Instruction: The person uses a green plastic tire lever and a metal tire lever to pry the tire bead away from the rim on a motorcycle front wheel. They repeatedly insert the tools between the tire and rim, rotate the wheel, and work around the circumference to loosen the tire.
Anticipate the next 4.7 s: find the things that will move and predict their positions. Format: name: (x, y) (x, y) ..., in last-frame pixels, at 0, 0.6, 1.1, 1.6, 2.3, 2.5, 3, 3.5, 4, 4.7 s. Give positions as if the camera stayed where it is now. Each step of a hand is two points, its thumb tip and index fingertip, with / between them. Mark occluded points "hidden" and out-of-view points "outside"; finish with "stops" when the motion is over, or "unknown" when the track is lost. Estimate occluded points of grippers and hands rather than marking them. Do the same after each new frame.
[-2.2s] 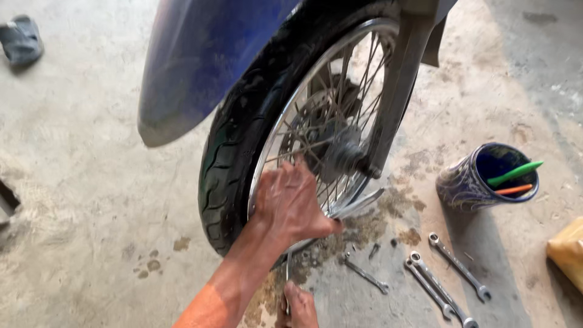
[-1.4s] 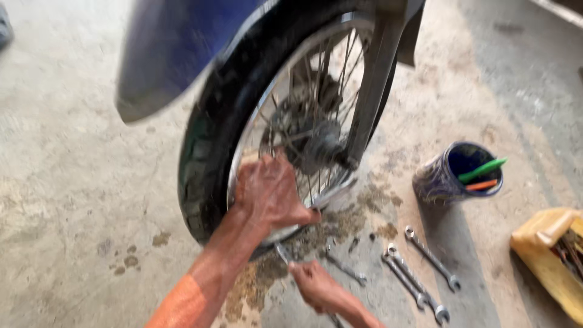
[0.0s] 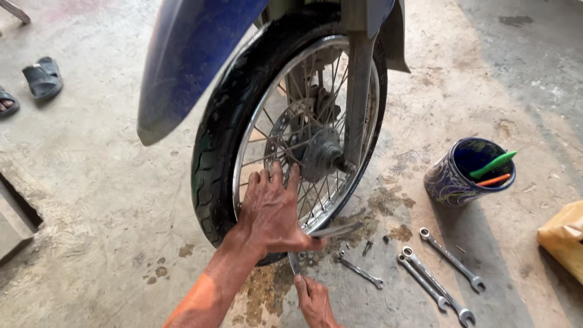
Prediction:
flat metal tire lever: (335, 231) (330, 234) (332, 232) (337, 232) (343, 217) (342, 218) (342, 218) (336, 227) (339, 229) (343, 229)
flat metal tire lever: (300, 282) (297, 275) (309, 289) (333, 288) (324, 286) (322, 287) (325, 289) (335, 286) (350, 278) (348, 279)
left hand: (322, 246)/(289, 165) (321, 248)/(288, 173) (325, 250)/(288, 172) (333, 249)/(293, 172) (332, 237)/(294, 178) (330, 237)/(293, 175) (328, 236)/(294, 171) (328, 238)/(295, 169) (337, 238)/(296, 169) (335, 243)/(294, 173)
right hand: (295, 269)/(299, 282) (289, 258)/(290, 274) (293, 259)/(297, 273) (310, 259)/(328, 281) (326, 304)/(334, 288) (329, 299)/(335, 284) (390, 287)/(357, 273) (430, 295)/(377, 293) (442, 276)/(394, 288) (421, 272)/(387, 285)

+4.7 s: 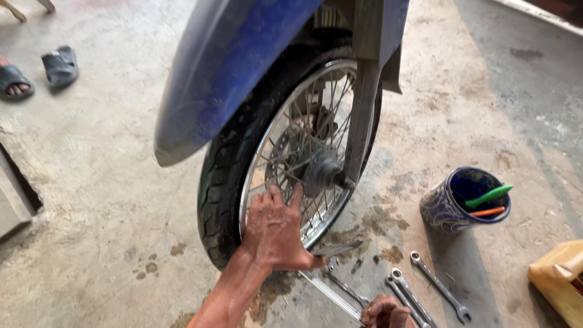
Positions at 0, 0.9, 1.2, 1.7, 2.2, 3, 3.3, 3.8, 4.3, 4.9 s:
flat metal tire lever: (333, 250) (326, 230) (329, 230) (313, 207) (311, 201) (315, 204) (317, 203) (316, 202) (305, 206) (304, 201)
flat metal tire lever: (335, 298) (304, 300) (308, 299) (302, 299) (303, 298) (320, 299) (322, 291) (328, 237) hidden hidden
left hand: (325, 263)/(292, 189) (318, 245)/(283, 189) (323, 249)/(275, 217) (305, 221)/(277, 216) (310, 216)/(277, 213) (308, 216)/(283, 218) (309, 218)/(284, 218) (305, 213)/(286, 213) (312, 211)/(293, 208) (300, 206)/(287, 210)
right hand: (407, 298)/(373, 307) (344, 303)/(331, 292) (343, 306)/(324, 298) (356, 294)/(320, 297) (364, 295)/(330, 304) (405, 312)/outside (380, 307)/(370, 322) (379, 199)/(361, 223) (400, 160)/(385, 164) (341, 155)/(344, 151)

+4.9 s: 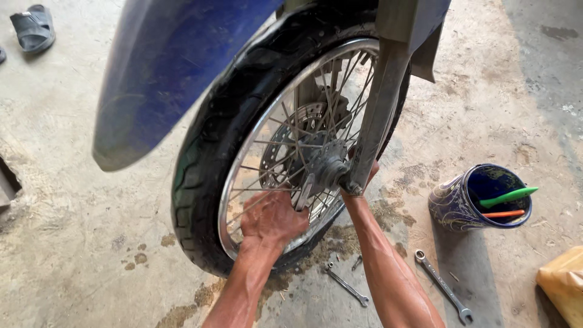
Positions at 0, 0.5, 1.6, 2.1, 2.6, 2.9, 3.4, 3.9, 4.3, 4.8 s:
flat metal tire lever: (304, 194) (304, 190) (301, 182) (308, 184) (301, 178) (318, 159) (336, 148) (341, 149) (356, 153) (356, 153)
flat metal tire lever: hidden hidden hidden hidden hidden (297, 238) (274, 244) (270, 242) (267, 227) (248, 222)
left hand: (299, 200)/(286, 204) (301, 205)/(281, 207) (291, 202)/(280, 193) (309, 193)/(274, 197) (305, 189)/(277, 190) (309, 177)/(279, 168) (309, 167)/(296, 139) (349, 160)/(332, 133) (232, 201)/(193, 176) (242, 175)/(209, 164)
right hand: (348, 144)/(352, 140) (340, 181)/(334, 174) (329, 181)/(335, 164) (329, 191)/(339, 172) (324, 195)/(330, 189) (310, 217)/(306, 220) (287, 242)/(295, 245) (284, 246)/(285, 246) (272, 234)/(280, 241) (261, 230)/(265, 249)

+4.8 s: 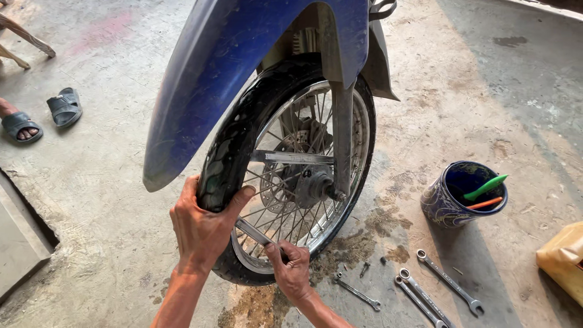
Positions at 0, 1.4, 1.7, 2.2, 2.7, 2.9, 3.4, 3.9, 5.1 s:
flat metal tire lever: (260, 239) (259, 233) (256, 229) (280, 212) (255, 224) (277, 210) (259, 221) (293, 201) (256, 207)
left hand: (249, 194)/(223, 190) (255, 174)/(230, 182) (252, 168)/(229, 178) (248, 176)/(225, 180) (251, 162)/(228, 172) (249, 167)/(223, 173) (253, 161)/(231, 166) (252, 164)/(230, 151) (263, 144)/(225, 125)
right hand: (271, 243)/(276, 262) (268, 244)/(275, 266) (266, 248)/(267, 269) (298, 223)/(313, 231) (270, 243)/(271, 265) (294, 224)/(306, 232) (269, 236)/(265, 253) (308, 216)/(333, 219) (261, 222)/(266, 241)

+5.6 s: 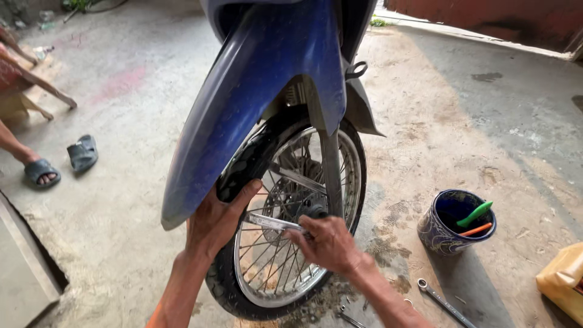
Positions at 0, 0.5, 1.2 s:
flat metal tire lever: (279, 225) (260, 237) (288, 207)
right hand: (289, 235)/(303, 245) (267, 249)/(266, 266) (304, 213)/(322, 206)

